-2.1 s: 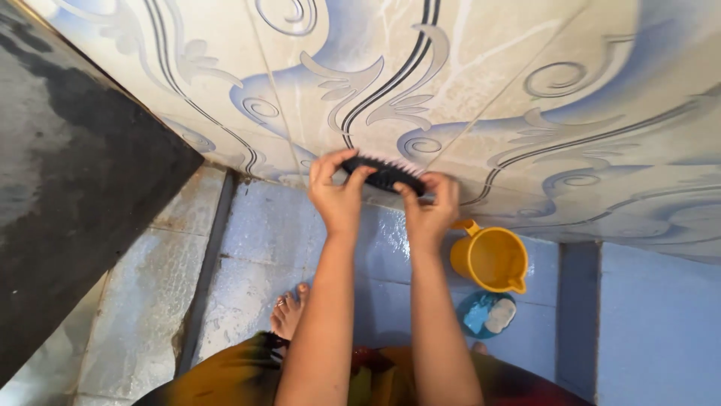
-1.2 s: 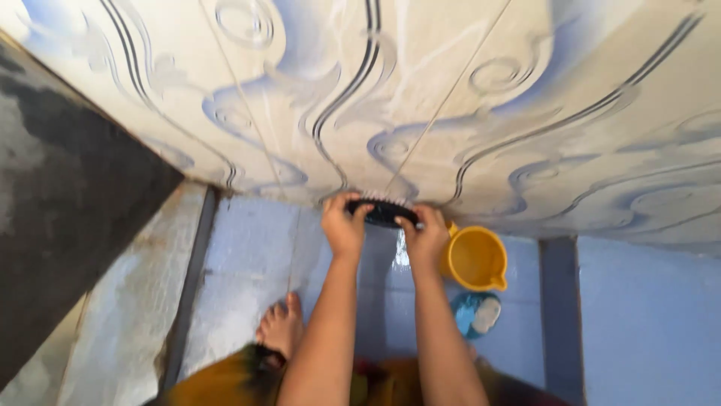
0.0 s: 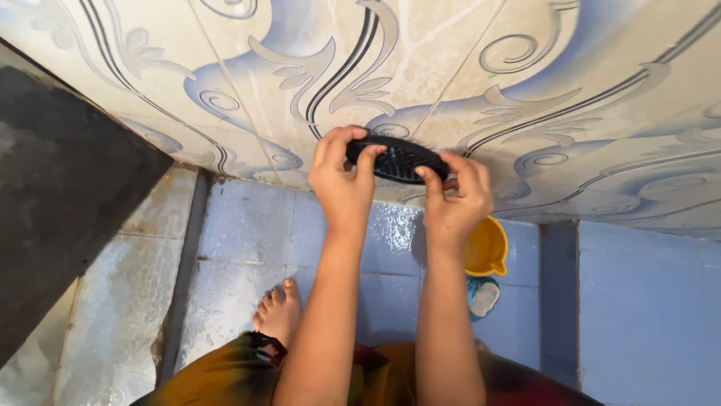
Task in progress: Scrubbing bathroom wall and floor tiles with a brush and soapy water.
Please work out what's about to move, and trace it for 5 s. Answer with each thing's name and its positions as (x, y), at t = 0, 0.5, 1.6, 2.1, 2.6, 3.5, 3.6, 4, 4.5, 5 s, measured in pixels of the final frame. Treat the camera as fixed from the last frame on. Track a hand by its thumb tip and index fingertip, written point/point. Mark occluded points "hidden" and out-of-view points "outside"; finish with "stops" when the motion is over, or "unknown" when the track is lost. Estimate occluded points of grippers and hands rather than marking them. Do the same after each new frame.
black oval scrub brush: (397, 159) (383, 182) (379, 146) (346, 118) (351, 200) (348, 158) (340, 153) (306, 163) (313, 158) (287, 140)
left hand: (375, 146)/(362, 135) (363, 182)/(353, 172) (349, 133)/(332, 118) (307, 102)/(291, 88) (336, 199)/(324, 188) (331, 142)/(318, 143) (320, 137)/(312, 140) (293, 163)/(298, 165) (264, 172)/(280, 165) (274, 192)/(279, 182)
right hand: (419, 166)/(444, 153) (398, 193)/(414, 183) (407, 153)/(430, 142) (374, 129)/(397, 110) (370, 208)/(380, 202) (375, 174)/(378, 157) (369, 166)/(364, 143) (311, 189)/(287, 162) (330, 165)/(308, 152) (306, 155)/(281, 139)

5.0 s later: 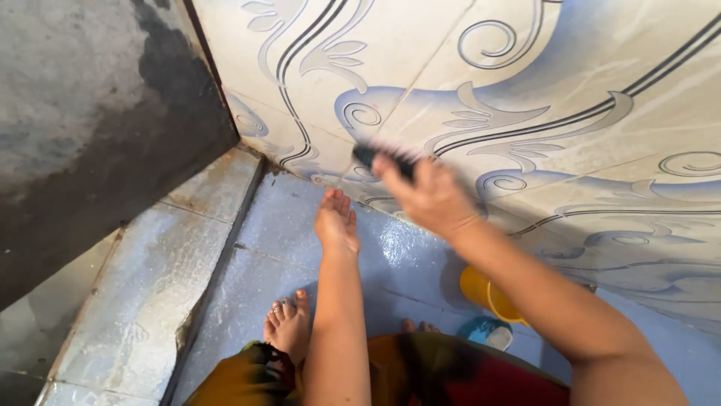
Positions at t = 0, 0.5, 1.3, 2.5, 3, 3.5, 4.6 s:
black oval scrub brush: (389, 161) (370, 173) (343, 146) (309, 146) (234, 166) (247, 172) (246, 180)
left hand: (329, 198)/(333, 188) (338, 205)/(343, 196) (324, 208)/(327, 199) (313, 201)/(313, 192) (226, 177)/(221, 169) (252, 195)/(251, 188) (208, 208)/(202, 198)
right hand: (402, 181)/(383, 160) (391, 193)/(375, 170) (356, 172)/(341, 140) (330, 174)/(313, 152) (245, 215)/(230, 189) (251, 212)/(245, 196) (232, 211)/(228, 197)

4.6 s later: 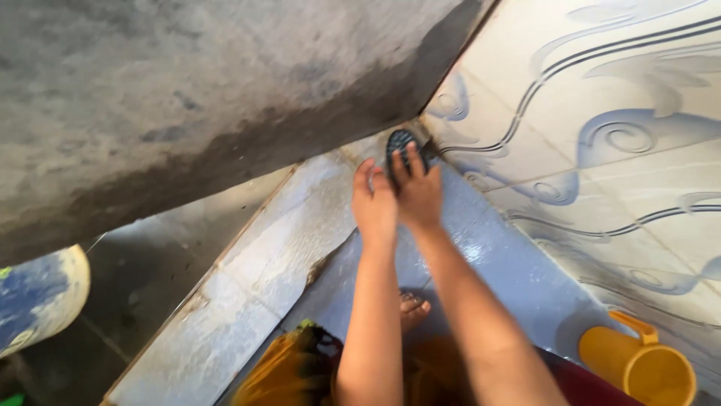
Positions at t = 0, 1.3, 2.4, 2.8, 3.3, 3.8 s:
black oval scrub brush: (407, 158) (334, 242) (316, 218) (412, 151) (417, 157) (409, 165)
left hand: (378, 169)/(372, 158) (372, 175)/(373, 165) (345, 173)/(338, 166) (352, 175)/(345, 168) (375, 185)/(355, 167) (368, 195)/(352, 172)
right hand: (381, 180)/(383, 166) (343, 249)/(347, 226) (327, 248)/(333, 225) (391, 176)/(398, 150) (392, 180)/(410, 155) (409, 162)/(400, 158)

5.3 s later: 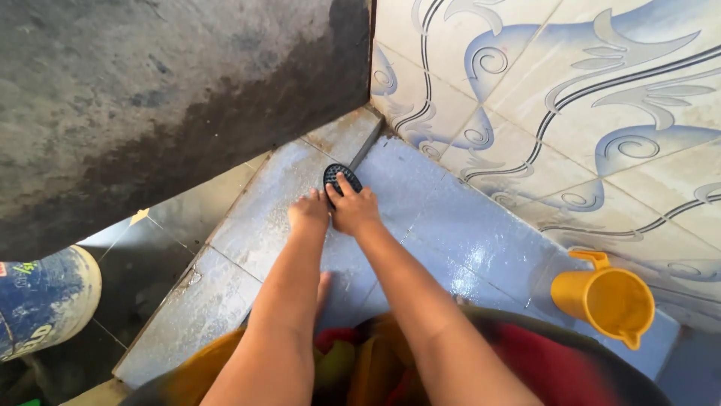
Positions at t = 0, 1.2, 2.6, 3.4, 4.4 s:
black oval scrub brush: (342, 186) (359, 171) (355, 178) (373, 148) (366, 152)
left hand: (324, 205)/(321, 192) (297, 219)/(335, 165) (295, 224)/(335, 168) (293, 222)/(336, 166) (291, 224)/(327, 169)
right hand: (332, 214)/(327, 187) (336, 184)/(356, 160) (334, 191)/(355, 167) (349, 170)/(366, 146) (342, 171)/(357, 147)

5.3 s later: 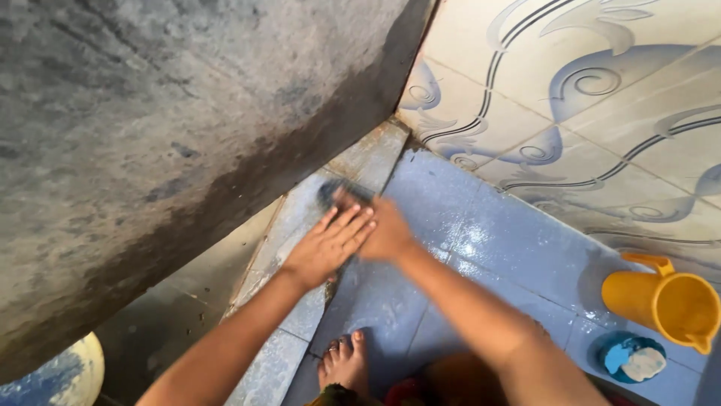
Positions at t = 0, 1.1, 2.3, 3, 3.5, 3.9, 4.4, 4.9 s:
black oval scrub brush: (344, 197) (343, 253) (391, 163) (399, 169) (402, 170) (380, 219) (375, 272) (394, 233)
left hand: (326, 277)/(366, 219) (314, 263)/(330, 203) (316, 266)/(336, 205) (345, 258)/(355, 201) (344, 246)/(361, 193) (342, 236)/(360, 193) (352, 218)/(365, 194) (351, 219)/(367, 193)
right hand: (352, 227)/(342, 204) (338, 270)/(330, 243) (376, 193)/(378, 164) (377, 195)/(388, 162) (400, 162)/(400, 156) (376, 209)/(386, 195) (365, 293)/(367, 257) (382, 257)/(385, 224)

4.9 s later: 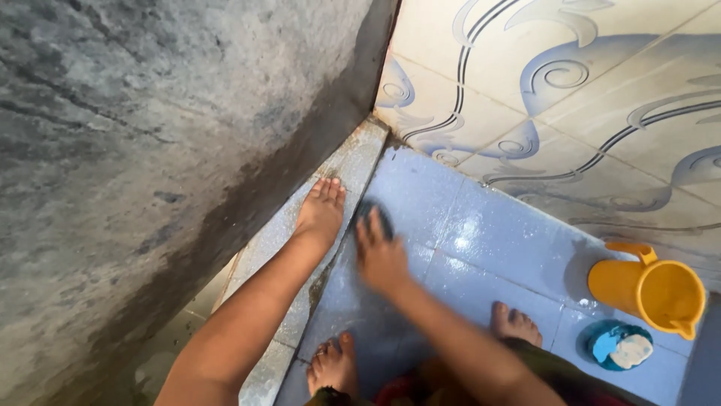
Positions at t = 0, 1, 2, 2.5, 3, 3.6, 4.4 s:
black oval scrub brush: (373, 228) (386, 192) (352, 230) (366, 189) (374, 155) (383, 158) (387, 180)
right hand: (362, 253)/(363, 219) (368, 218)/(373, 186) (345, 227)/(362, 198) (350, 206)/(369, 172) (358, 188)/(359, 156) (362, 186)/(369, 156) (364, 204)/(376, 176)

